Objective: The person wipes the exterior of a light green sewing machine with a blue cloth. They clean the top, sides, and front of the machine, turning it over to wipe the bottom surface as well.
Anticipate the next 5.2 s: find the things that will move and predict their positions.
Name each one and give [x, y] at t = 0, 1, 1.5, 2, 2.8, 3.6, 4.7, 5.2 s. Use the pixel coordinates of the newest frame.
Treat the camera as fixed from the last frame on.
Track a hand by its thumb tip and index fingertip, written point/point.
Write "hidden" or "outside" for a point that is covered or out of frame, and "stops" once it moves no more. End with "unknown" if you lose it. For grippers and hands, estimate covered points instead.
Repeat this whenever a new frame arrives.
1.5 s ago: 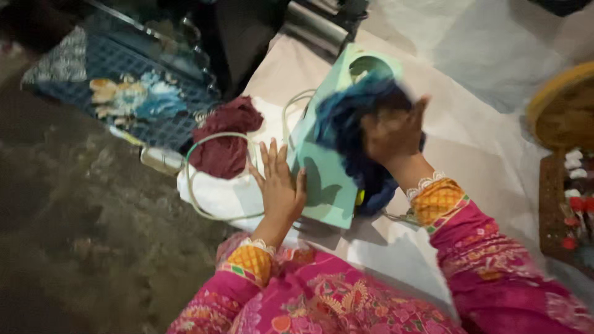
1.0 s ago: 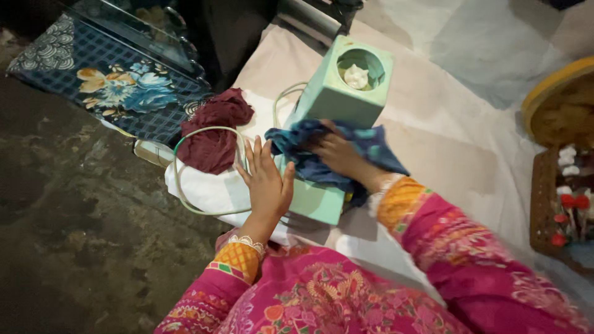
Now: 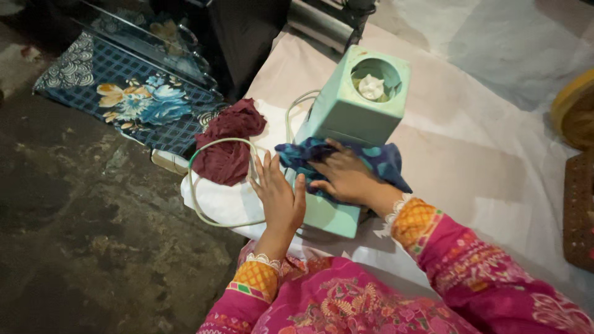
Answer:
light green machine (mixer base): [345, 137] [338, 129] [340, 134] [341, 141] [339, 135] [335, 144] [364, 146] [325, 130]
blue patterned cloth: [357, 165] [347, 171] [353, 199] [359, 143] [383, 167] [357, 154] [403, 194] [411, 197]
left hand: [302, 175]/[276, 156] [287, 171]/[267, 145] [297, 177]/[281, 150] [299, 178]/[281, 151] [299, 175]/[285, 149] [294, 184]/[280, 157] [419, 91]/[427, 35] [297, 41]/outside
right hand: [313, 186]/[313, 161] [285, 179]/[283, 155] [347, 217]/[344, 204] [330, 142]/[325, 120] [375, 180]/[358, 165] [301, 132]/[287, 113] [427, 191]/[438, 169] [446, 189]/[453, 172]

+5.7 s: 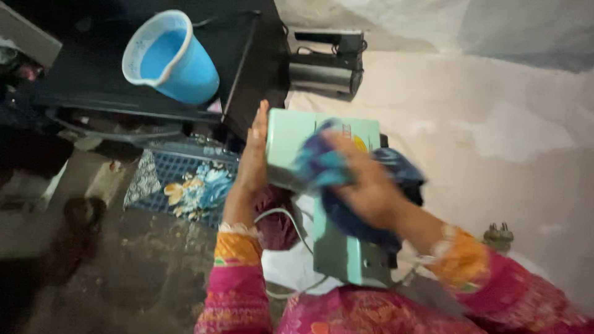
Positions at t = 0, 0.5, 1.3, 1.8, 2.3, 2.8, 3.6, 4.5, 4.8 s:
light green machine (mixer base): [332, 190] [329, 186] [311, 186] [328, 200] [337, 196] [344, 188] [341, 189] [344, 196] [337, 190]
blue patterned cloth: [357, 186] [363, 178] [351, 174] [393, 174] [385, 159] [391, 160] [388, 151] [370, 156] [376, 131]
left hand: [262, 135]/[263, 108] [257, 141]/[257, 111] [269, 148]/[267, 110] [287, 148]/[270, 112] [276, 146]/[268, 117] [294, 147]/[271, 112] [322, 177]/[277, 110] [320, 181]/[272, 114] [338, 181]/[288, 114]
right hand: [337, 185]/[332, 137] [352, 135]/[344, 105] [318, 144]/[313, 118] [403, 116]/[421, 102] [337, 153]/[331, 126] [329, 167]/[318, 149] [327, 140]/[331, 136] [306, 170]/[295, 162] [315, 107]/[306, 100]

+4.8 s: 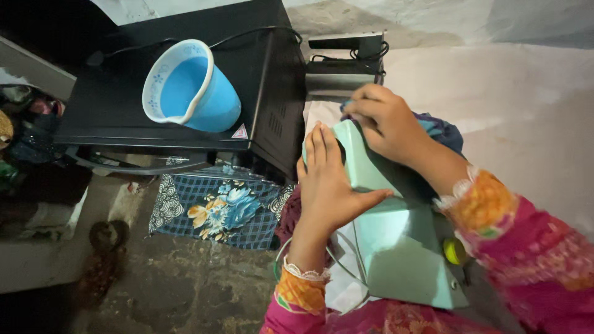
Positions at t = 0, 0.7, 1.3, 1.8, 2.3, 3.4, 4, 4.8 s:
light green machine (mixer base): [390, 206] [403, 213] [407, 208] [390, 202] [384, 210] [376, 209] [371, 214] [394, 214]
blue patterned cloth: [432, 139] [444, 160] [467, 177] [439, 173] [424, 194] [414, 205] [418, 198] [451, 184]
left hand: [388, 196]/[326, 127] [369, 181]/[319, 132] [350, 169]/[317, 134] [371, 164]/[334, 125] [370, 165]/[334, 127] [363, 166]/[326, 130] stops
right hand: [356, 117]/[347, 110] [369, 143]/[361, 133] [400, 184]/[394, 179] [406, 187]/[396, 172] [405, 194]/[401, 183] [407, 205]/[389, 181] [395, 160]/[374, 135] [377, 160]/[362, 133]

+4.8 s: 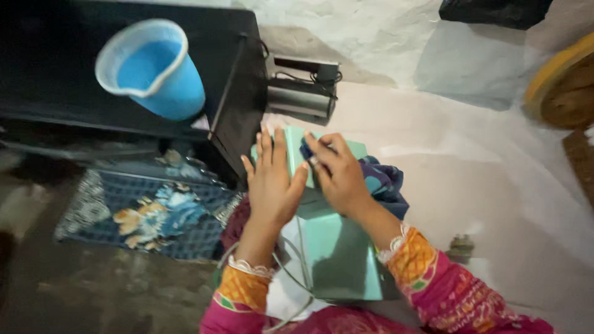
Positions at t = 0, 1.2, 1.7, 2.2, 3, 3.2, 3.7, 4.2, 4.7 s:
light green machine (mixer base): [329, 209] [360, 202] [354, 204] [343, 211] [328, 217] [331, 211] [335, 210] stops
blue patterned cloth: [376, 184] [397, 189] [408, 203] [405, 212] [404, 211] [408, 207] [401, 207] [396, 218] [403, 210]
left hand: [306, 165]/[277, 127] [328, 170]/[303, 127] [311, 171]/[285, 132] [299, 185]/[268, 150] [283, 194]/[243, 166] [286, 190]/[247, 161] [290, 187]/[252, 156] stops
right hand: [319, 159]/[308, 132] [339, 162]/[338, 150] [368, 169]/[362, 156] [367, 172]/[357, 162] [357, 181]/[353, 177] [363, 199]/[365, 195] [369, 200]/[367, 197] [366, 191]/[366, 189] [365, 207]/[362, 203]

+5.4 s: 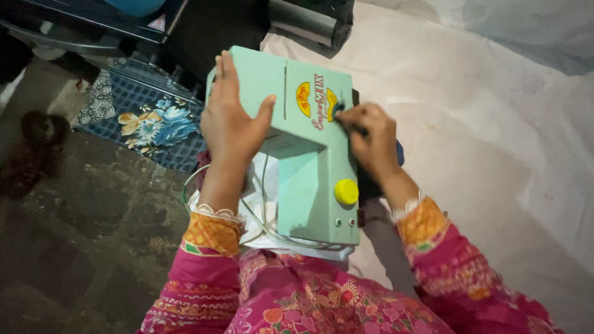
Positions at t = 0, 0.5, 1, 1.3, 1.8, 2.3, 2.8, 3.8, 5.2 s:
light green machine (mixer base): [306, 141] [309, 140] [314, 132] [312, 135] [310, 129] [310, 130] [320, 137] [353, 139] [348, 119]
blue patterned cloth: [376, 160] [388, 156] [393, 139] [383, 161] [401, 153] [397, 160] [406, 171] [404, 167] [434, 201]
left hand: [270, 100]/[221, 51] [265, 94]/[213, 47] [263, 89]/[213, 43] [262, 89]/[214, 45] [260, 87]/[215, 48] [256, 88]/[208, 48] [271, 92]/[224, 48] [385, 61]/[394, 16] [291, 173]/[272, 133]
right hand: [350, 125]/[341, 113] [346, 144]/[332, 137] [374, 171]/[353, 160] [368, 103]/[354, 96] [378, 178]/[363, 167] [347, 149]/[346, 141] [358, 170]/[336, 160] [400, 227]/[393, 216] [562, 180]/[549, 164]

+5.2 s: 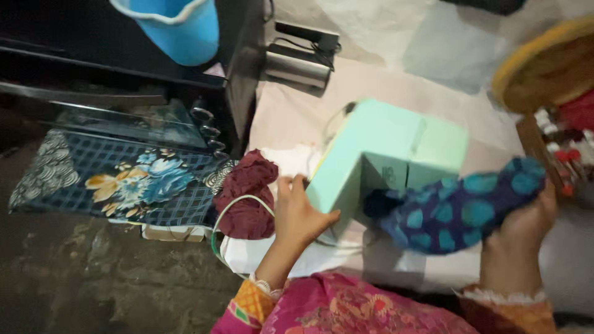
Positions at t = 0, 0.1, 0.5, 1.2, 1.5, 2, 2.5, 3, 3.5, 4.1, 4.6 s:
light green machine (mixer base): [381, 158] [387, 172] [394, 167] [410, 182] [414, 181] [416, 177] [400, 177] [390, 179] [392, 170] [387, 164] [389, 164]
blue patterned cloth: [455, 209] [446, 201] [424, 201] [391, 196] [385, 213] [397, 211] [475, 234] [509, 227] [457, 221] [450, 200] [455, 222]
left hand: [334, 213]/[304, 181] [336, 219]/[324, 176] [340, 215]/[328, 169] [343, 219]/[334, 172] [341, 213]/[334, 177] [347, 215]/[335, 169] [389, 196]/[398, 148] [374, 194]/[385, 137] [378, 193]/[386, 136] [378, 191]/[381, 140] [374, 185]/[380, 138]
right hand: [534, 173]/[524, 165] [540, 175]/[524, 161] [484, 178]/[469, 167] [387, 159]/[393, 136] [347, 210]/[345, 183] [393, 186]/[396, 160] [533, 221]/[531, 211] [575, 199]/[576, 189] [417, 220]/[409, 194] [406, 191]/[401, 165] [427, 209]/[423, 186]

